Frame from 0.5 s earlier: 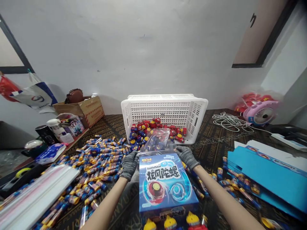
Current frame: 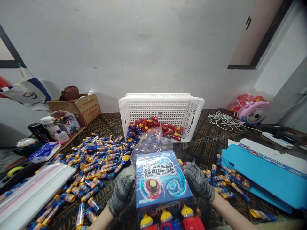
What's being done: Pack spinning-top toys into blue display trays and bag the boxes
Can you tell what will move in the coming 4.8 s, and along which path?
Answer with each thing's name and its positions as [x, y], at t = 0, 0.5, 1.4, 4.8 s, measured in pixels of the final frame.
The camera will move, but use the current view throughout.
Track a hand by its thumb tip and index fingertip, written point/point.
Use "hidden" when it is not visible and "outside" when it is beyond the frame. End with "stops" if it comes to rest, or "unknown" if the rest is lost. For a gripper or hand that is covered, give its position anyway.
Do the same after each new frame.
blue spinning-top display box: [161, 183] [161, 183] [161, 183] [151, 187]
clear plastic bag: [153, 144] [155, 155] [155, 159] hidden
left hand: [133, 184]/[138, 175] [133, 211]/[138, 199] [132, 200]/[136, 195] [151, 157]/[157, 147]
right hand: [187, 176]/[181, 171] [199, 197]/[191, 193] [197, 191]/[191, 187] unknown

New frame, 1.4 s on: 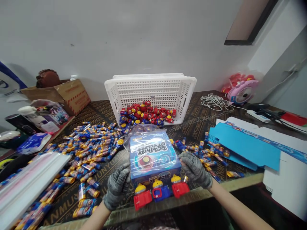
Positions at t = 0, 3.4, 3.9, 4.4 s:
blue spinning-top display box: [153, 161] [144, 163] [143, 159] [144, 162]
clear plastic bag: [146, 139] hidden [201, 146] [182, 130]
left hand: [127, 175]/[129, 171] [144, 138]/[149, 129] [158, 139]/[164, 124] [180, 117]/[179, 115]

